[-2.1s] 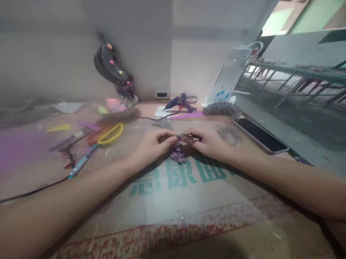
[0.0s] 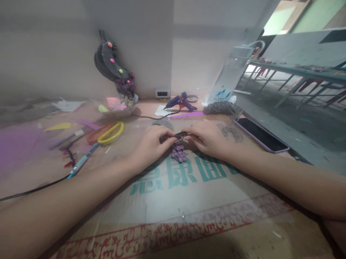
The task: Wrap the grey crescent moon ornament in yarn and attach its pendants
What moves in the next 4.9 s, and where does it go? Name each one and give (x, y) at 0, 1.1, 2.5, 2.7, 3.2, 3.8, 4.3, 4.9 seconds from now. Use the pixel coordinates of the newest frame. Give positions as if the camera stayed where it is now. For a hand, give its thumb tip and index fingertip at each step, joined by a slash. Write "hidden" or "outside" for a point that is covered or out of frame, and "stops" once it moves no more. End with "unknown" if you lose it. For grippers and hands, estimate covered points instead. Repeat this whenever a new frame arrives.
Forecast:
small thread snips: (184, 135) (189, 136) (191, 134) (191, 133) (191, 133) (191, 135) stops
right hand: (185, 136)/(182, 134) (181, 139)/(180, 144) (182, 136)/(180, 139) (182, 135)/(181, 139) (182, 134)/(180, 137) (181, 136)/(179, 139) stops

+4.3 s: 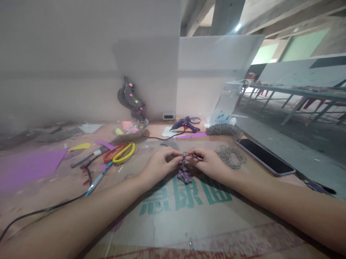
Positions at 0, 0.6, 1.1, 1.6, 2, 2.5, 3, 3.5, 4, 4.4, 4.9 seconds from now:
small thread snips: (196, 156) (195, 158) (194, 157) (192, 150) (189, 152) (188, 156) (188, 156) (189, 156) (192, 152) (192, 154) (191, 139)
right hand: (185, 158)/(183, 160) (186, 161)/(183, 162) (185, 159)/(184, 161) (195, 150)/(189, 146) (192, 154)/(187, 151) (191, 156)/(186, 153) (191, 157)/(187, 154) (191, 157)/(186, 155) (193, 156)/(187, 149) (192, 158)/(186, 151) (196, 144)/(187, 132)

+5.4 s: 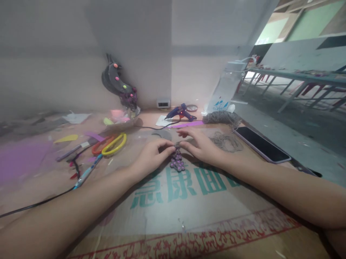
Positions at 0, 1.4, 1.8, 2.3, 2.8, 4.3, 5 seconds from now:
purple flower pendant on grey yarn: (178, 162) (179, 162) (178, 162) (178, 162) (178, 162) (182, 155) (180, 162)
left hand: (174, 148)/(176, 150) (174, 150)/(176, 151) (175, 147)/(176, 147) (176, 148)/(178, 145) (175, 148)/(175, 150) (174, 145)/(175, 139) (181, 151)/(183, 149)
right hand: (180, 142)/(176, 131) (179, 150)/(177, 151) (180, 148)/(178, 149) (180, 148)/(178, 149) (179, 150)/(177, 150) (191, 121)/(184, 125) (184, 136)/(177, 137)

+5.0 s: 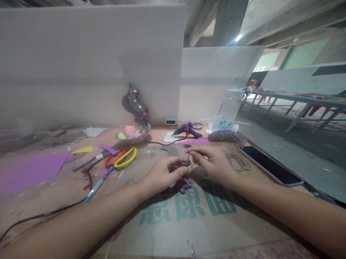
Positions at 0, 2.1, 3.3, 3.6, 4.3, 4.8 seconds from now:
grey yarn-wrapped crescent moon ornament: (173, 152) hidden (204, 129) (205, 128) (204, 127) (203, 131)
purple flower pendant on grey yarn: (187, 178) (210, 181) (211, 184) (206, 173) (208, 165) (205, 175)
right hand: (191, 153)/(185, 153) (213, 156)/(200, 158) (215, 147)/(214, 150) (216, 142)/(213, 149) (216, 140)/(212, 146) (215, 144)/(209, 150)

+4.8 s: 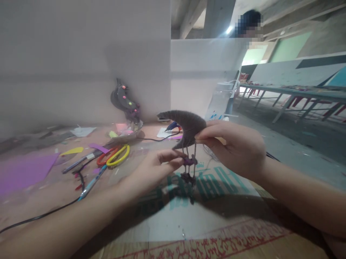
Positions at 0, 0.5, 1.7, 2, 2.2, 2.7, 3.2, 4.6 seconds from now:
grey yarn-wrapped crescent moon ornament: (190, 124) (192, 118) (177, 135) (172, 144) (170, 146) (171, 144) (174, 147) (171, 144)
purple flower pendant on grey yarn: (194, 166) (192, 162) (184, 173) (178, 181) (177, 182) (176, 179) (177, 186) (177, 180)
left hand: (185, 159)/(189, 161) (177, 148)/(175, 158) (180, 154)/(183, 151) (182, 157)/(181, 160) (182, 159)/(182, 161) (180, 156)/(179, 158) (186, 163)/(179, 170) (179, 158)/(173, 164)
right hand: (202, 136)/(196, 142) (203, 130)/(198, 136) (188, 148)/(180, 142) (185, 151)/(179, 144) (183, 155)/(178, 152) (185, 149)/(186, 149) (183, 154)/(186, 156) (202, 115)/(203, 123)

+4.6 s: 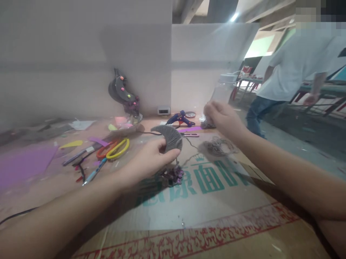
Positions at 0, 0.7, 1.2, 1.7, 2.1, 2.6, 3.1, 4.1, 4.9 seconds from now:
small thread snips: (190, 135) (189, 132) (194, 115) (190, 144) (185, 147) (184, 149) (184, 149) (205, 124) (200, 138)
left hand: (179, 150)/(174, 156) (178, 150)/(172, 155) (177, 149)/(171, 155) (176, 148)/(171, 153) (177, 151)/(168, 157) (177, 153)/(169, 158) (178, 152)/(172, 157) (175, 146)/(170, 151) (179, 143)/(177, 143)
right hand: (204, 107)/(205, 115) (191, 136)/(188, 134) (200, 122)/(197, 120) (191, 148)/(188, 141) (186, 151)/(185, 143) (185, 153)/(184, 146) (185, 152)/(184, 149) (204, 129)/(205, 123) (177, 153)/(171, 150)

